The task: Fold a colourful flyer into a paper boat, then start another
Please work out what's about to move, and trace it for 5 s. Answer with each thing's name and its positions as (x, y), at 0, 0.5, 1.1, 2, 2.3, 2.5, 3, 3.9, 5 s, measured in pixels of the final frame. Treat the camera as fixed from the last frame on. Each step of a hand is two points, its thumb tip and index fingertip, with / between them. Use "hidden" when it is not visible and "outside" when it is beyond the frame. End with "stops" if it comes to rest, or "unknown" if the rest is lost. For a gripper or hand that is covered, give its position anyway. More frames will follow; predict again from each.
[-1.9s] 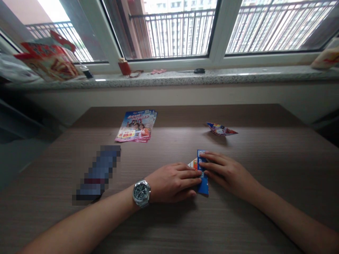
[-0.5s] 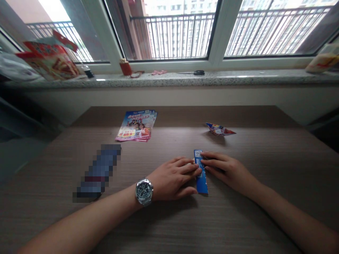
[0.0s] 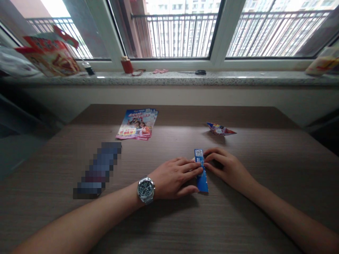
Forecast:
folded colourful flyer: (200, 170) (200, 170) (201, 170) (201, 170) (201, 170) (201, 170) (201, 170) (201, 170) (196, 161)
left hand: (199, 191)/(206, 171) (199, 192)/(207, 174) (200, 194)/(208, 176) (199, 192)/(206, 171) (200, 192)/(206, 171) (200, 192)/(206, 171) (200, 193)/(206, 171) (200, 192)/(207, 172) (194, 179)/(202, 163)
right hand: (207, 163)/(205, 164) (206, 163)/(204, 164) (206, 164)/(197, 156) (206, 161)/(197, 156) (205, 162)/(203, 160) (206, 163)/(205, 163) (205, 162)/(198, 156) (204, 152)/(203, 155) (206, 155)/(205, 155)

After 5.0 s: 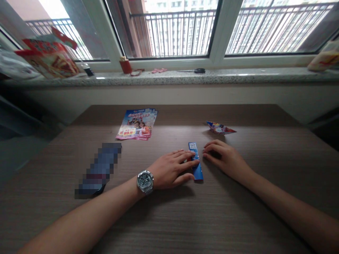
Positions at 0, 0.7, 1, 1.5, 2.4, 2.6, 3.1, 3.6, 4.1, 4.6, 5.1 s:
left hand: (194, 178)/(201, 163) (192, 175)/(199, 161) (192, 172)/(197, 162) (189, 168)/(196, 161) (189, 169)/(198, 163) (189, 169)/(197, 163) (188, 169)/(197, 162) (187, 169)/(197, 162) (187, 169)/(197, 162) (188, 170)/(197, 163) (190, 175)/(198, 163)
right hand: (206, 154)/(204, 155) (198, 153)/(199, 154) (199, 155)/(200, 156) (201, 164)/(202, 165) (206, 175)/(198, 172) (206, 176)/(198, 174) (202, 159)/(201, 160) (200, 158)/(200, 160) (201, 164)/(202, 165) (203, 178)/(204, 179) (205, 170)/(202, 170)

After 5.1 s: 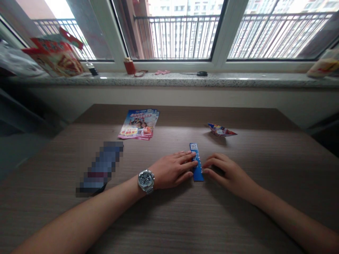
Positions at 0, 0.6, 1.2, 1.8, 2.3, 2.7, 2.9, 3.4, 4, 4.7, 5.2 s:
folded colourful flyer: (196, 162) (196, 167) (195, 167) (193, 154) (195, 153) (194, 153) (194, 153) (195, 154) (195, 155) (195, 160) (194, 160)
left hand: (192, 175)/(199, 164) (194, 183)/(206, 169) (195, 185)/(203, 170) (193, 176)/(195, 163) (193, 175)/(199, 161) (193, 174)/(199, 161) (193, 174)/(199, 161) (193, 173)/(198, 161) (193, 175)/(197, 163) (194, 175)/(200, 165) (193, 169)/(198, 164)
right hand: (206, 171)/(204, 171) (205, 168)/(197, 154) (205, 168)/(197, 153) (210, 164)/(201, 152) (212, 161)/(203, 149) (203, 172)/(196, 153) (205, 171)/(198, 151) (207, 166)/(202, 148) (209, 165)/(199, 154) (205, 169)/(197, 163) (203, 168)/(196, 164)

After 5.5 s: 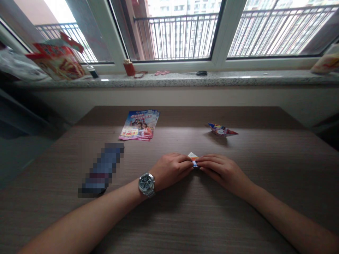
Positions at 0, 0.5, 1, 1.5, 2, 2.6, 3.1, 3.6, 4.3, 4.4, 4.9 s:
left hand: (193, 169)/(195, 166) (188, 162)/(190, 161) (190, 162)/(193, 161) (193, 170)/(194, 168) (188, 167)/(190, 166) (185, 165)/(188, 164) (187, 169)/(190, 168) (189, 168)/(193, 163) (189, 166)/(192, 164) (189, 165)/(192, 164) (188, 163)/(189, 160)
right hand: (203, 170)/(195, 165) (203, 173)/(193, 164) (201, 173)/(194, 163) (203, 172)/(197, 168) (205, 171)/(200, 168) (208, 170)/(203, 168) (206, 172)/(201, 169) (208, 170)/(204, 167) (210, 169)/(203, 164) (210, 168)/(202, 164) (211, 165)/(207, 164)

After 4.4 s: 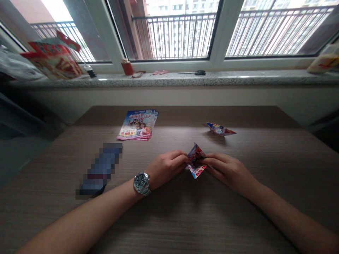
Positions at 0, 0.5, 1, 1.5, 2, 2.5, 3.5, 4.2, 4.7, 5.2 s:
folded colourful flyer: (197, 161) (197, 156) (197, 155) (195, 157) (194, 160) (193, 161) (192, 164) (193, 164) stops
left hand: (187, 165)/(190, 163) (186, 162)/(187, 160) (185, 159)/(185, 154) (187, 159)/(189, 154) (188, 163)/(188, 154) (189, 166)/(186, 157) (190, 163)/(191, 155) (191, 164)/(192, 156) (192, 166)/(193, 159) (192, 166)/(193, 159)
right hand: (208, 167)/(200, 163) (208, 164)/(205, 163) (207, 162)/(210, 158) (204, 163)/(203, 156) (202, 163)/(201, 156) (202, 165)/(198, 155) (201, 167)/(195, 155) (200, 165)/(193, 155) stops

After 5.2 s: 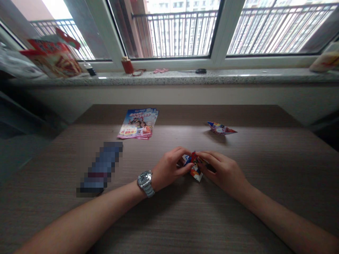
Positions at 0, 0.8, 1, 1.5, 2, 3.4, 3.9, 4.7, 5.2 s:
folded colourful flyer: (194, 166) (193, 164) (193, 164) (193, 164) (193, 165) (195, 165) (199, 156) stops
left hand: (193, 165)/(194, 158) (192, 165)/(193, 157) (192, 165)/(193, 157) (192, 164)/(193, 158) (191, 164)/(193, 158) (192, 167)/(198, 155) (189, 158)/(188, 161) (187, 155)/(184, 160) (188, 154)/(185, 157)
right hand: (201, 165)/(195, 157) (203, 166)/(194, 156) (202, 165)/(196, 154) (202, 167)/(193, 159) (201, 169)/(192, 160) (203, 158)/(203, 159) (208, 153)/(210, 154) stops

